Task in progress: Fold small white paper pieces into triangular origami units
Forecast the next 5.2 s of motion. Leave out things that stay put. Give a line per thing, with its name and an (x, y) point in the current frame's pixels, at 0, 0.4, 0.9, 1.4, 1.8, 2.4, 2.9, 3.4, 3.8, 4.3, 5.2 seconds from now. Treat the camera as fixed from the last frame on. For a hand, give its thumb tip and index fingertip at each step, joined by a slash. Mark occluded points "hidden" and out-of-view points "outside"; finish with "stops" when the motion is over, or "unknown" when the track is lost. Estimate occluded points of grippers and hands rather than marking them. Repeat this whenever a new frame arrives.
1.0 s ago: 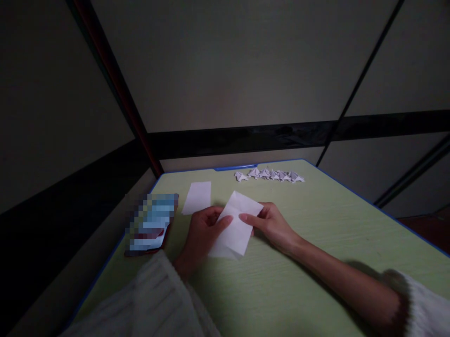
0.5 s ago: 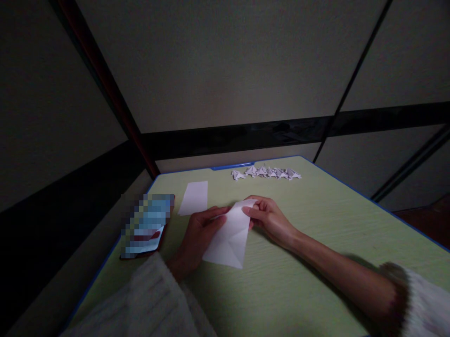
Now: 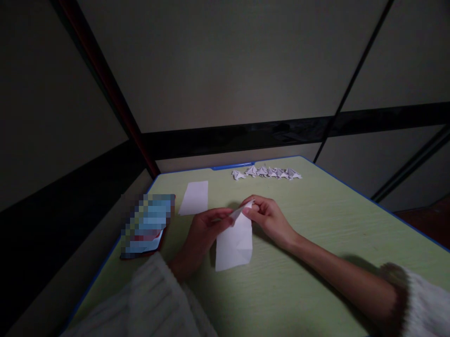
creased white origami paper: (235, 240) (233, 239) (237, 242) (241, 241) (245, 238) (243, 244) (238, 243) (239, 248) (238, 243) (240, 252) (238, 247)
left hand: (234, 221)/(234, 214) (233, 219)/(229, 229) (234, 220)/(228, 235) (234, 221)/(228, 236) (241, 225)/(239, 232) (238, 227)/(233, 234) (234, 226)/(235, 214) (232, 228)/(240, 219) (234, 228)/(235, 213) (238, 227)/(233, 234) (235, 220)/(229, 233)
right hand: (241, 209)/(243, 211) (238, 222)/(239, 214) (236, 214)/(238, 222) (232, 223)/(239, 223) (235, 219)/(244, 223) (238, 216)/(242, 220) (239, 213)/(243, 223) (238, 214)/(243, 225) (236, 222)/(238, 224) (236, 218)/(243, 229) (235, 220)/(247, 229)

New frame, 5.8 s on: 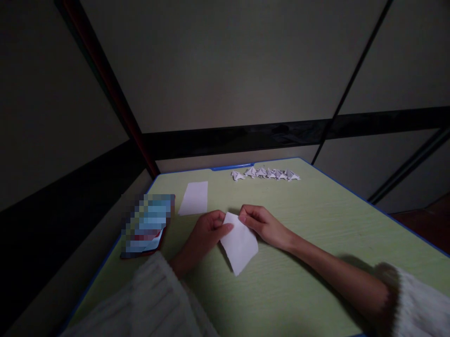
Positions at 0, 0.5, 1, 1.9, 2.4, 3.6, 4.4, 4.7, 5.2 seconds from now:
creased white origami paper: (238, 242) (231, 225) (235, 205) (238, 227) (237, 221) (240, 231) (239, 231) (243, 228) (244, 234)
left hand: (237, 226)/(232, 228) (219, 210)/(218, 221) (233, 220)/(231, 225) (232, 220)/(234, 217) (228, 219)/(230, 220) (234, 221)/(235, 230) (232, 226)/(239, 227) (237, 226)/(241, 225) (238, 232)/(243, 227)
right hand: (237, 217)/(246, 226) (236, 226)/(241, 213) (234, 219)/(237, 213) (241, 220)/(243, 223) (241, 217)/(240, 224) (247, 221)/(241, 220) (233, 221)/(233, 221) (239, 218)/(234, 218) (242, 220)/(235, 223)

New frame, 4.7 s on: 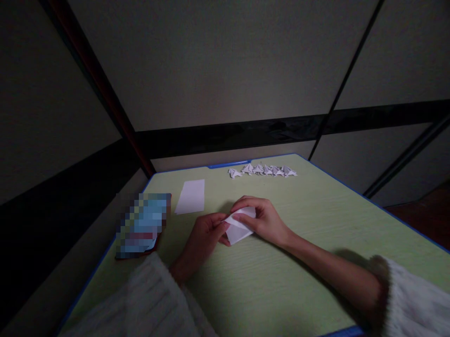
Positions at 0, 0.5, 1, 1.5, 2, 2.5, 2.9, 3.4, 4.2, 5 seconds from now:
creased white origami paper: (239, 226) (240, 231) (241, 234) (240, 235) (237, 226) (242, 232) (237, 225) (238, 228) (240, 235) (230, 225)
left hand: (233, 224)/(237, 223) (235, 230)/(240, 224) (237, 232)/(237, 224) (234, 225)/(235, 220) (231, 223)/(234, 218) (236, 230)/(240, 226) (230, 220)/(232, 228) (234, 220)/(231, 230) (236, 223)/(232, 236) (226, 224)/(227, 225)
right hand: (235, 216)/(230, 216) (238, 217)/(232, 221) (239, 223)/(230, 228) (246, 230)/(229, 229) (232, 220)/(235, 220) (237, 224)/(246, 224) (239, 203)/(243, 216) (244, 216)/(244, 217) (235, 217)/(245, 229) (235, 211)/(239, 233)

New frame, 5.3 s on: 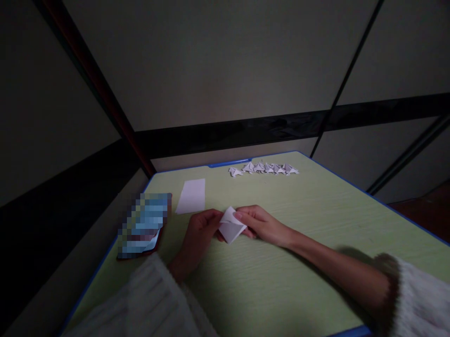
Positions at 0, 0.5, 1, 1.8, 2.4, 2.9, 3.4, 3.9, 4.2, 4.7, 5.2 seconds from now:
creased white origami paper: (231, 226) (237, 233) (236, 233) (229, 228) (232, 235) (228, 232) (225, 220) (223, 222) (225, 229) stops
left hand: (227, 215)/(228, 224) (234, 220)/(232, 233) (235, 221)/(233, 233) (231, 218)/(225, 231) (228, 219)/(221, 238) (225, 215)/(223, 235) (228, 214)/(226, 225) (227, 217)/(225, 223) (233, 222)/(231, 229) stops
right hand: (235, 213)/(248, 232) (237, 214)/(245, 228) (234, 216)/(241, 228) (231, 214)/(236, 223) (230, 219)/(237, 228) (229, 218)/(239, 228) (223, 224)/(235, 229) (237, 225)/(232, 214) (240, 234)/(232, 227) (237, 209)/(241, 214) (237, 225)/(235, 223)

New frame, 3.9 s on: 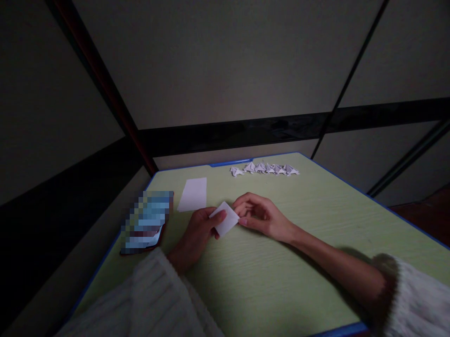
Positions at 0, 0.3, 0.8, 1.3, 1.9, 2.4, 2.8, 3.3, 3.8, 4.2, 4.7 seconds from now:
creased white origami paper: (224, 219) (227, 226) (228, 223) (228, 225) (233, 226) (232, 226) (231, 227) (228, 227) (234, 238) (229, 218) (228, 209)
left hand: (228, 214)/(227, 221) (234, 219)/(232, 227) (232, 216)/(229, 229) (232, 217)/(230, 227) (236, 224)/(233, 233) (238, 224)/(236, 232) (236, 222)/(235, 231) (234, 222)/(232, 231) (240, 230)/(232, 238) (229, 214)/(226, 223) (232, 217)/(227, 232)
right hand: (238, 223)/(234, 211) (241, 231)/(234, 224) (239, 207)/(242, 212) (239, 223)/(236, 220) (235, 217)/(237, 219) (232, 218)/(237, 218) (232, 215)/(237, 217) (231, 215)/(240, 224) (230, 220)/(239, 230) (225, 230)/(235, 229) (232, 213)/(234, 202)

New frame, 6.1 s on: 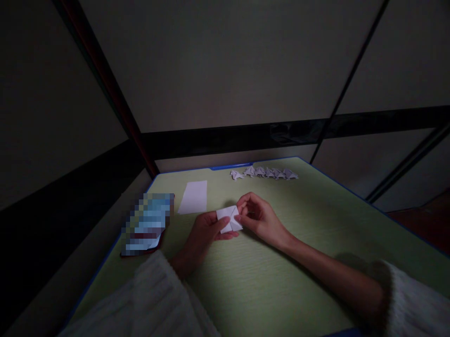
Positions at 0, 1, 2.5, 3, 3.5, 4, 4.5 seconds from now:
right hand: (236, 218)/(239, 209) (236, 219)/(236, 212) (234, 220)/(234, 210) (234, 222)/(235, 221) stops

